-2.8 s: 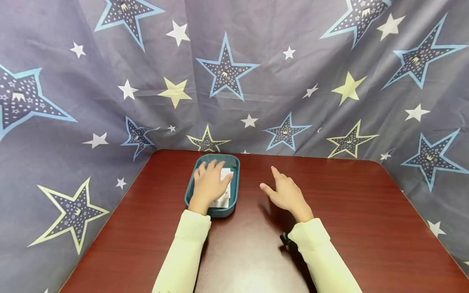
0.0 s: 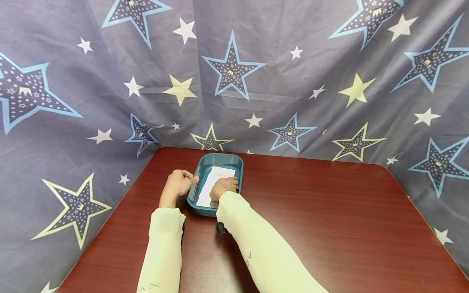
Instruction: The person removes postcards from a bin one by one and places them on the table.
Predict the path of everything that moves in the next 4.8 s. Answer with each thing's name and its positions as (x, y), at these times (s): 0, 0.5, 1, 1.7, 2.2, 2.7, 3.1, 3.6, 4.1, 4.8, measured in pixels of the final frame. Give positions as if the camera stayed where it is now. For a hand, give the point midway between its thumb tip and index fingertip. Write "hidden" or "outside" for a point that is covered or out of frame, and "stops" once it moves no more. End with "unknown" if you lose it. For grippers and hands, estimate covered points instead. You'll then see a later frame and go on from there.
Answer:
white postcard with handwriting: (214, 186) (213, 186) (210, 178) (214, 171) (233, 167) (266, 170) (273, 186) (272, 193) stops
right hand: (217, 186) (218, 189) (213, 181) (221, 177) (236, 174) (268, 176) (276, 190) (277, 198) (277, 196) (237, 172)

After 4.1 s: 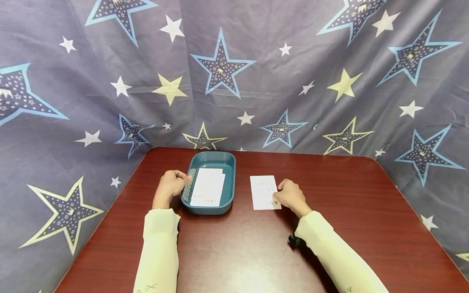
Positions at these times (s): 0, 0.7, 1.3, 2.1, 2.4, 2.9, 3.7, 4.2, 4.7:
white postcard with handwriting: (207, 187) (207, 187) (207, 187) (205, 186) (204, 185) (205, 183) (203, 170) (217, 163) (257, 164)
right hand: (271, 192) (231, 170) (208, 175) (209, 185) (207, 187) (208, 191) (205, 174) (224, 165) (262, 166)

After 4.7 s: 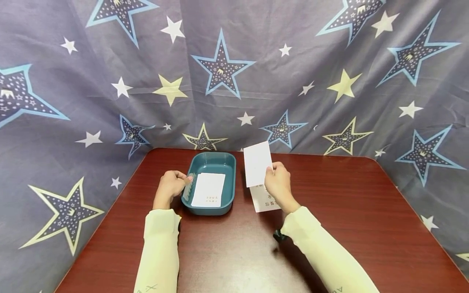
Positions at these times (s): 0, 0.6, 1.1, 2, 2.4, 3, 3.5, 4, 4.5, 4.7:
white postcard with handwriting: (257, 164) (266, 184) (264, 191) (262, 197) stops
right hand: (262, 167) (270, 185) (271, 195) (272, 198) (256, 183) (219, 175) (207, 179) (205, 191) (208, 191) (210, 186)

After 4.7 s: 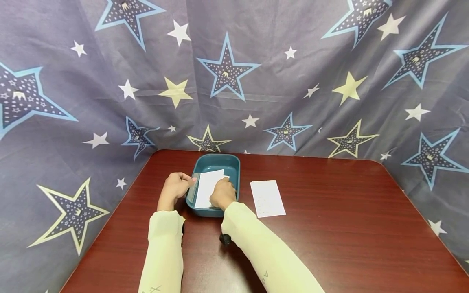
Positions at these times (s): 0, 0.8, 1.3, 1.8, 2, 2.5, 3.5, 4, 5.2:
white postcard with handwriting: (210, 186) (210, 176) (222, 167) (254, 166) (263, 172) (269, 189) (268, 198) stops
right hand: (214, 188) (214, 180) (229, 172) (260, 171) (267, 176) (273, 193) (276, 195) (254, 181) (212, 184)

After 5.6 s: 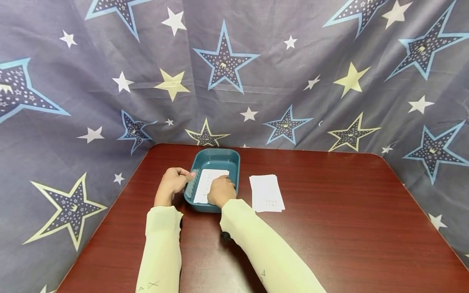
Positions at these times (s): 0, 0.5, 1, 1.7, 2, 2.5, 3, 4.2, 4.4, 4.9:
white postcard with handwriting: (208, 185) (209, 185) (210, 185) (208, 180) (209, 175) (211, 170) (236, 162) (269, 185) (269, 188) (264, 189)
right hand: (213, 183) (215, 185) (209, 187) (211, 182) (211, 176) (216, 174) (243, 171) (272, 192) (274, 196) (264, 186)

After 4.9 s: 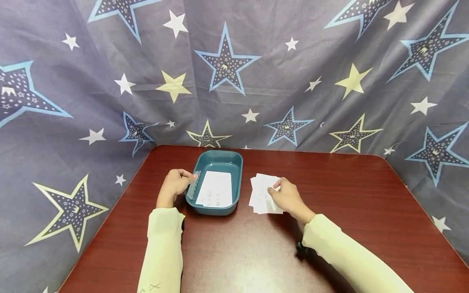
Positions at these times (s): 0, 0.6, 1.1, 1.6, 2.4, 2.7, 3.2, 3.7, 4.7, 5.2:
white postcard with handwriting: (215, 189) (215, 189) (215, 189) (211, 187) (210, 185) (211, 177) (208, 184) (210, 184) (259, 166) (270, 180)
right hand: (266, 188) (219, 177) (211, 180) (210, 185) (213, 182) (216, 171) (214, 176) (213, 180) (262, 163) (272, 175)

